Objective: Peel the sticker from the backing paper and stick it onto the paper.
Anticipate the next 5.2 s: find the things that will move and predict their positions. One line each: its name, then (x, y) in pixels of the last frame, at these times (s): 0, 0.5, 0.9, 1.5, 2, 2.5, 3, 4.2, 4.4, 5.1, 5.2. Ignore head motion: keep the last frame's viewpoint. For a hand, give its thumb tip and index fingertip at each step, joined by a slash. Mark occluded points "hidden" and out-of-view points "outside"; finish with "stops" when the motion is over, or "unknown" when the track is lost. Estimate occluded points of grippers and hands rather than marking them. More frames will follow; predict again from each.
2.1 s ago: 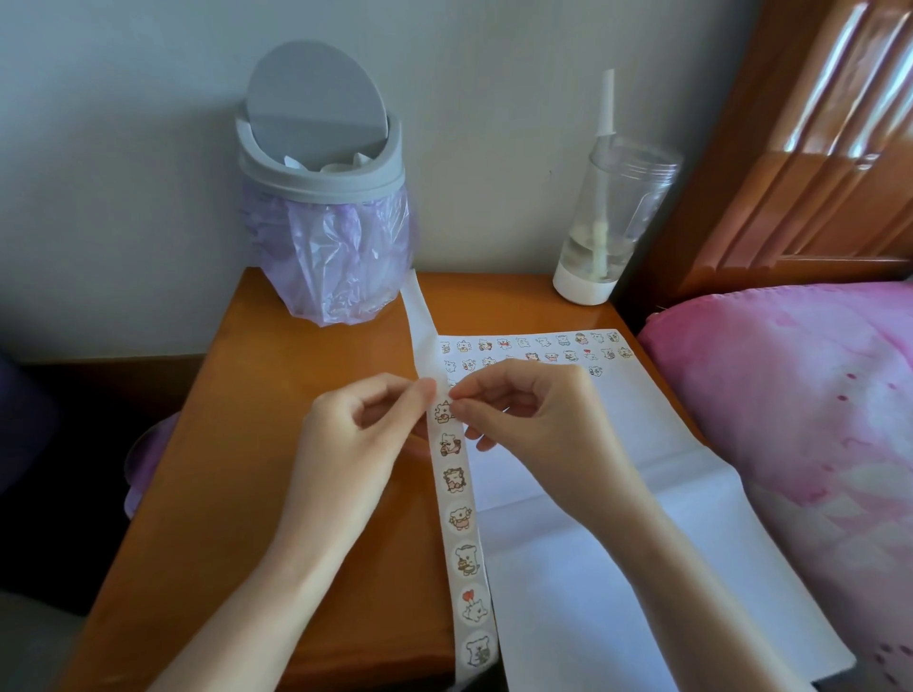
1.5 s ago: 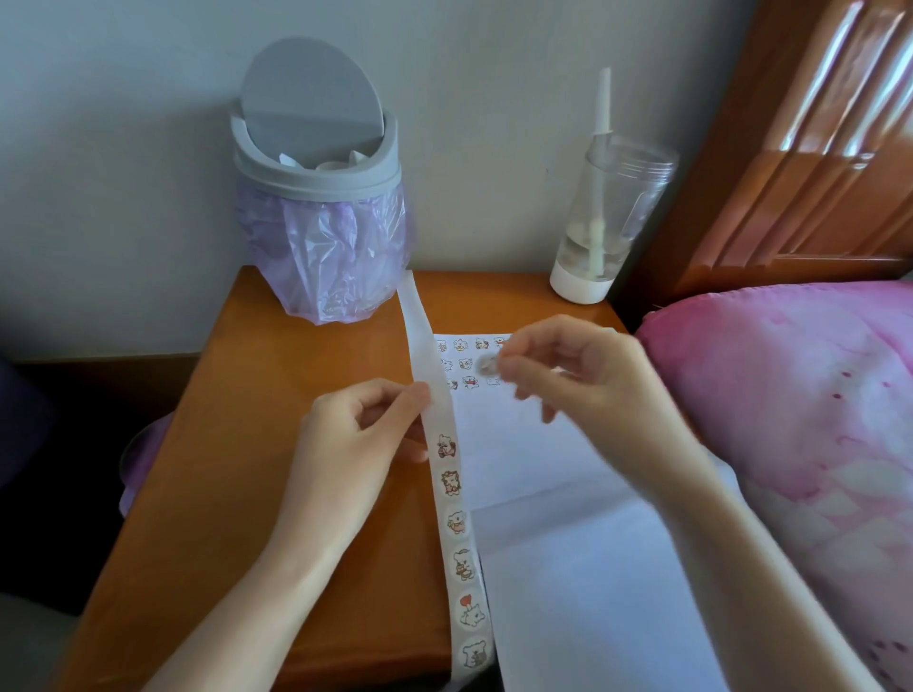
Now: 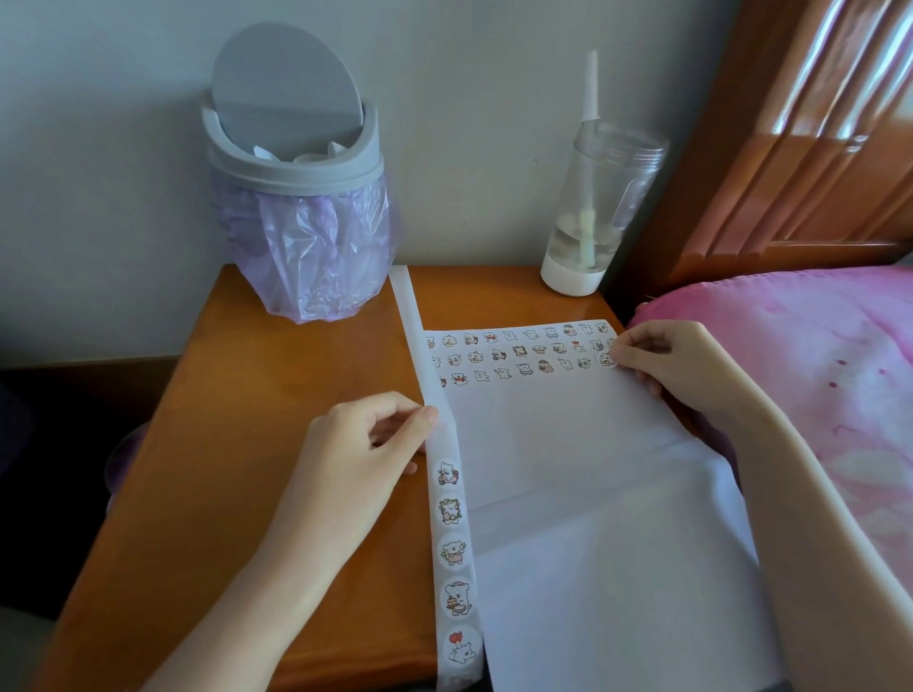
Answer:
round brown cartoon bear sticker: (448, 474) (446, 473) (449, 474) (450, 477) (449, 474) (423, 432) (428, 413) (434, 414) (463, 379) (628, 351) (628, 351)
square-framed cartoon sticker: (449, 511) (449, 510) (451, 511) (453, 512) (452, 511) (431, 469) (436, 448) (439, 446) (438, 448) (456, 471) (457, 475)
cartoon cupcake animal sticker: (452, 552) (452, 551) (453, 553) (456, 554) (454, 551) (438, 508) (442, 486) (444, 483) (444, 486) (457, 509) (458, 512)
cartoon chef bear sticker: (456, 599) (456, 597) (458, 600) (460, 601) (459, 597) (447, 549) (449, 526) (450, 522) (450, 525) (462, 550) (461, 553)
bear with red heart sticker: (459, 648) (459, 647) (460, 648) (463, 649) (462, 646) (456, 598) (455, 570) (456, 565) (456, 569) (465, 597) (465, 600)
round white bear sticker: hidden hidden hidden hidden hidden (463, 644) (463, 617) (462, 612) (462, 616) (468, 646) (467, 650)
left hand: (435, 407)/(447, 426) (434, 409)/(445, 425) (437, 411)/(445, 429) (437, 411)/(447, 435) (435, 407)/(445, 431) (400, 365)/(416, 387) (398, 355)/(428, 394) (413, 385)/(434, 406) (416, 384)/(432, 401) (440, 406)/(453, 426) (441, 410)/(454, 429)
right hand: (611, 349)/(610, 353) (608, 350)/(609, 355) (600, 354)/(607, 354) (596, 346)/(613, 340) (611, 344)/(616, 338) (438, 412)/(449, 396) (433, 409)/(438, 405) (433, 405)/(442, 408) (464, 381)/(469, 381) (633, 338)/(631, 342) (635, 337)/(631, 342)

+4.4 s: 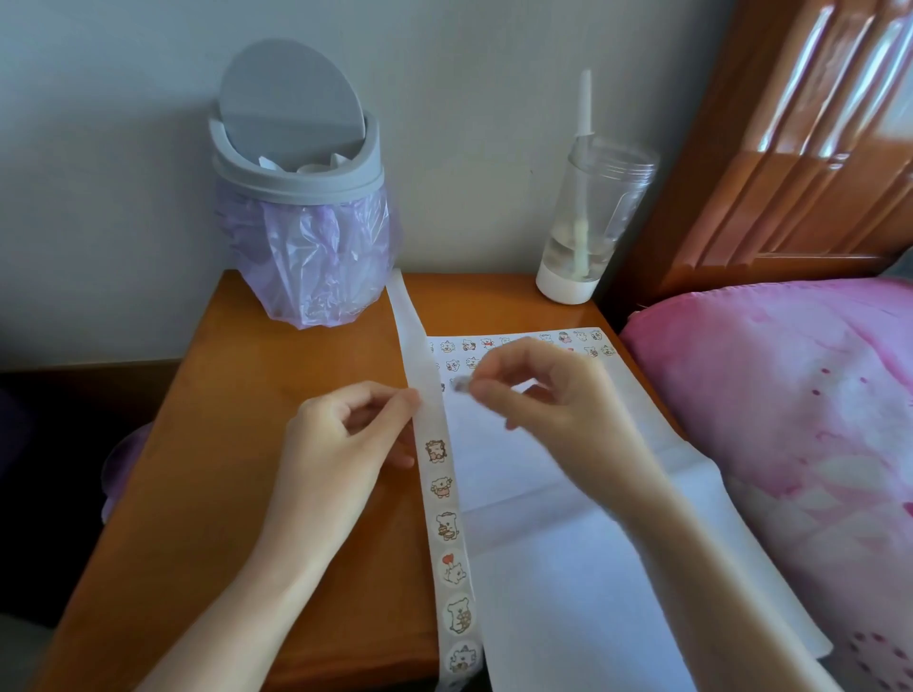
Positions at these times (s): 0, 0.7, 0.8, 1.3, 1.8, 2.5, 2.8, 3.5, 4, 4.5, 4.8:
round brown cartoon bear sticker: (461, 384) (620, 358) (620, 358) (620, 363) (619, 365) stops
square-framed cartoon sticker: (435, 451) (454, 473) (455, 477) (454, 477) (453, 477) (455, 480) (455, 482) (453, 481) (416, 432) (415, 416) (416, 417)
cartoon cupcake animal sticker: (441, 488) (454, 510) (455, 514) (454, 514) (454, 515) (455, 517) (455, 518) (455, 518) (425, 468) (427, 450) (428, 451)
cartoon chef bear sticker: (447, 526) (458, 551) (457, 554) (456, 554) (457, 555) (457, 557) (458, 559) (458, 557) (433, 506) (434, 486) (435, 485)
bear with red heart sticker: (452, 569) (461, 597) (461, 600) (459, 600) (459, 600) (460, 603) (461, 604) (461, 602) (439, 547) (442, 526) (443, 525)
round white bear sticker: (458, 615) (463, 644) (463, 648) (462, 648) (462, 648) (463, 650) (464, 651) (464, 649) (447, 592) (450, 570) (451, 567)
left hand: (415, 388)/(430, 405) (438, 410)/(450, 429) (439, 414)/(451, 433) (441, 415)/(449, 432) (440, 417)/(448, 435) (443, 421)/(446, 439) (443, 418)/(446, 439) (441, 420)/(447, 441) (393, 374)/(412, 387) (407, 379)/(426, 410) (408, 386)/(428, 413)
right hand: (462, 385)/(466, 386) (626, 345)/(623, 350) (628, 345)/(624, 349) (623, 349)/(619, 352) (620, 353)/(617, 356) (613, 358)/(630, 332) (613, 343)/(625, 337) (609, 351)/(620, 346) (417, 418)/(422, 405) (423, 414)/(420, 404) (423, 412)/(422, 408)

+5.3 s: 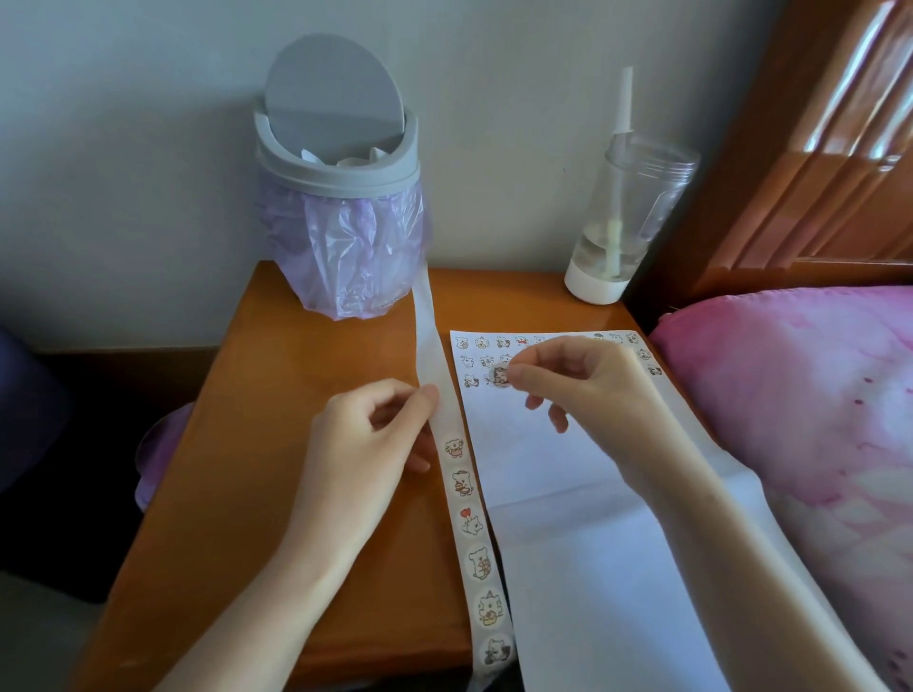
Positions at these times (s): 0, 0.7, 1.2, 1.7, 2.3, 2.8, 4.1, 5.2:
square-framed cartoon sticker: (501, 375) (477, 402) stops
cartoon cupcake animal sticker: (454, 448) (455, 453) (457, 453) (456, 454) (450, 445) (449, 429) (505, 388) (498, 400)
cartoon chef bear sticker: (462, 482) (464, 488) (465, 488) (461, 491) (456, 479) (457, 462) (463, 461) (465, 463)
bear with red heart sticker: (469, 521) (471, 526) (472, 526) (466, 529) (462, 519) (463, 499) stops
round white bear sticker: (479, 562) (481, 568) (481, 569) (473, 573) (468, 560) (471, 540) stops
left hand: (434, 387)/(450, 414) (439, 391)/(452, 414) (439, 390)/(451, 416) (440, 392)/(452, 419) (437, 383)/(450, 406) (422, 360)/(439, 401) (443, 393)/(457, 415) (444, 394)/(458, 419)
right hand: (505, 363)/(503, 371) (479, 391)/(479, 392) (475, 389)/(479, 392) (472, 386)/(487, 366) (491, 361)/(486, 368) (452, 422)/(451, 409) (507, 378)/(507, 379) (498, 390)/(500, 390)

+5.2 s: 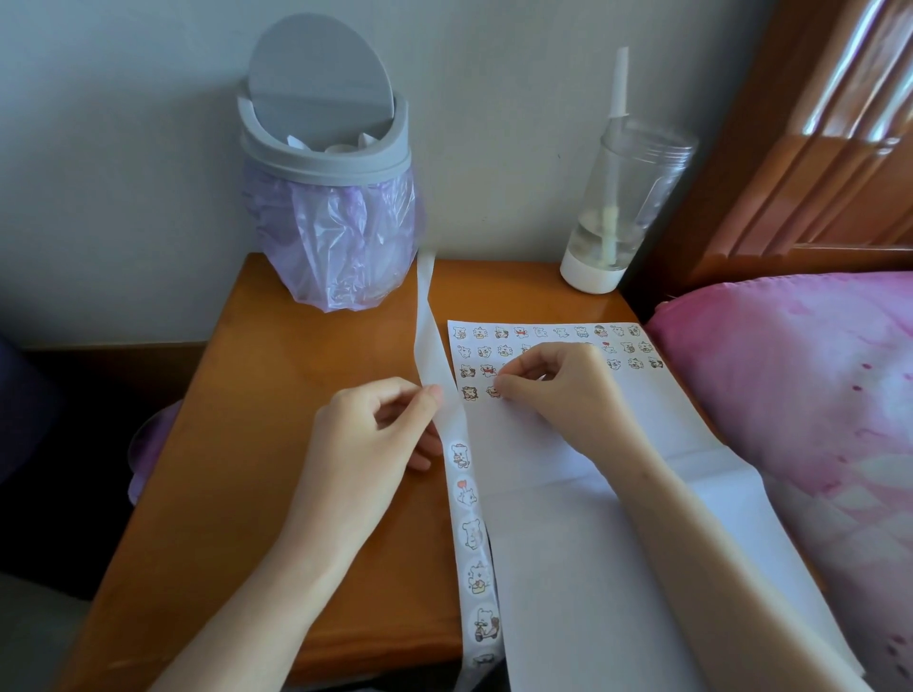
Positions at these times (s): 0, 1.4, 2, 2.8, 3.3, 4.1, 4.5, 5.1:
cartoon chef bear sticker: (461, 455) (447, 432) (456, 422) (510, 359) (524, 380) (520, 387) stops
bear with red heart sticker: (465, 492) (453, 467) (460, 451) (461, 449) (467, 466) (467, 474) stops
round white bear sticker: (471, 535) (458, 507) (466, 487) (464, 487) (469, 506) (469, 512) stops
left hand: (439, 385)/(452, 410) (422, 361)/(438, 392) (434, 375)/(451, 407) (431, 376)/(444, 405) (446, 394)/(463, 409) stops
right hand: (494, 381)/(496, 381) (440, 411)/(451, 400) (458, 414)/(460, 407) (514, 354)/(512, 356) (524, 370)/(524, 372) (517, 378)/(522, 380) (516, 378)/(521, 379) (513, 376)/(535, 348)

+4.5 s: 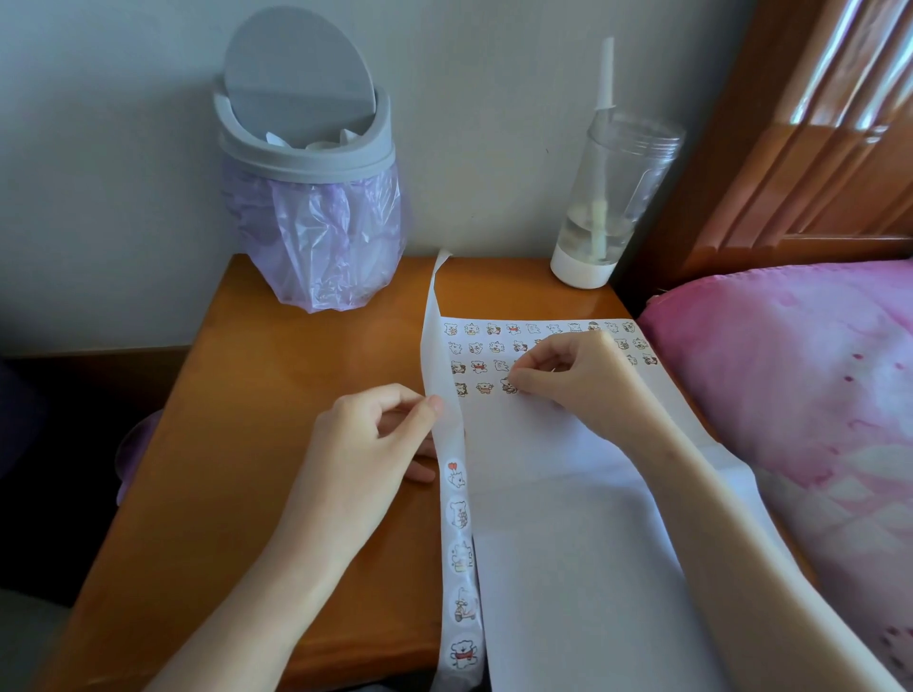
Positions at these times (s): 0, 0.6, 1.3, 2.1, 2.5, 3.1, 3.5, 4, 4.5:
long sticker backing strip: (455, 471) (455, 470) (454, 471) (436, 455) (450, 451) (453, 449) (452, 449) (456, 458) (457, 462)
bear with red heart sticker: (455, 475) (455, 477) (456, 478) (429, 431) (441, 415) (442, 412) (457, 386) (532, 382) (525, 387)
round white bear sticker: (458, 514) (457, 516) (457, 518) (439, 468) (450, 451) (451, 445) (452, 447) (456, 458) (457, 462)
left hand: (434, 401)/(451, 412) (434, 399)/(452, 415) (435, 399)/(453, 418) (400, 355)/(417, 386) (398, 344)/(432, 389) (420, 374)/(442, 402) (417, 374)/(438, 405) (426, 389)/(449, 408) (429, 396)/(451, 411)
right hand: (507, 376)/(511, 377) (503, 374)/(525, 345) (524, 361)/(521, 357) (437, 421)/(440, 406) (446, 409)/(451, 401) (444, 405)/(444, 406) (461, 375)/(463, 380) (530, 372)/(533, 377) (519, 377)/(523, 379)

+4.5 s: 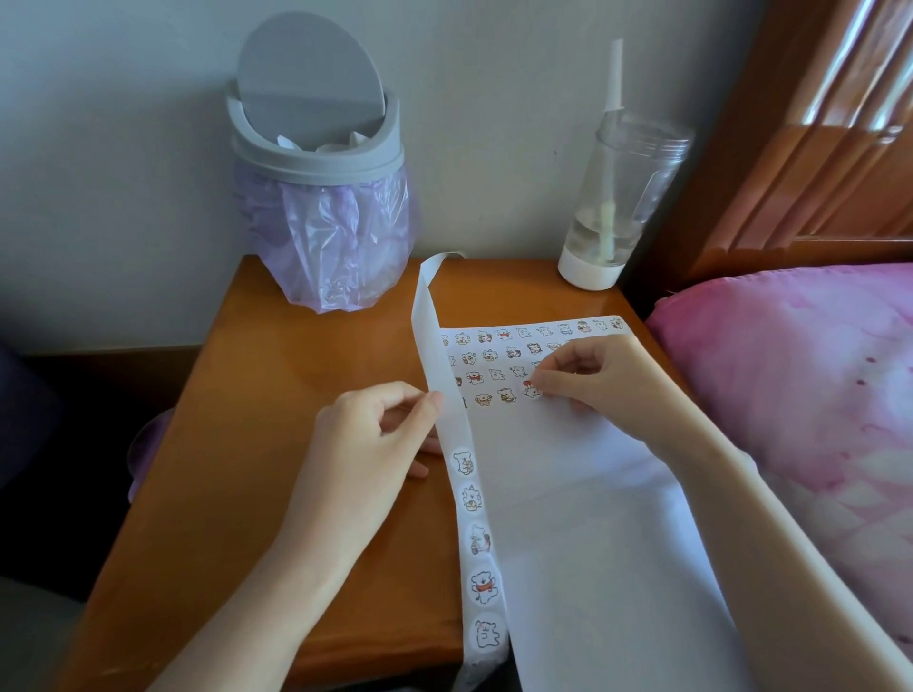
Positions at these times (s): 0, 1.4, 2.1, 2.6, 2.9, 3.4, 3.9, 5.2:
round white bear sticker: (464, 462) (468, 466) (444, 431) (458, 406) (459, 404) (457, 404) (497, 358) (551, 387)
left hand: (436, 396)/(458, 412) (444, 393)/(454, 424) (409, 362)/(429, 388) (440, 375)/(463, 388) (440, 378)/(461, 391) (441, 378)/(460, 390) (434, 384)/(450, 401) (446, 403)/(461, 417)
right hand: (526, 378)/(530, 380) (520, 376)/(534, 360) (443, 425)/(452, 415) (458, 410)/(459, 391) (458, 408)/(460, 391) (458, 401)/(467, 391) (499, 356)/(507, 360) (548, 379)/(549, 378)

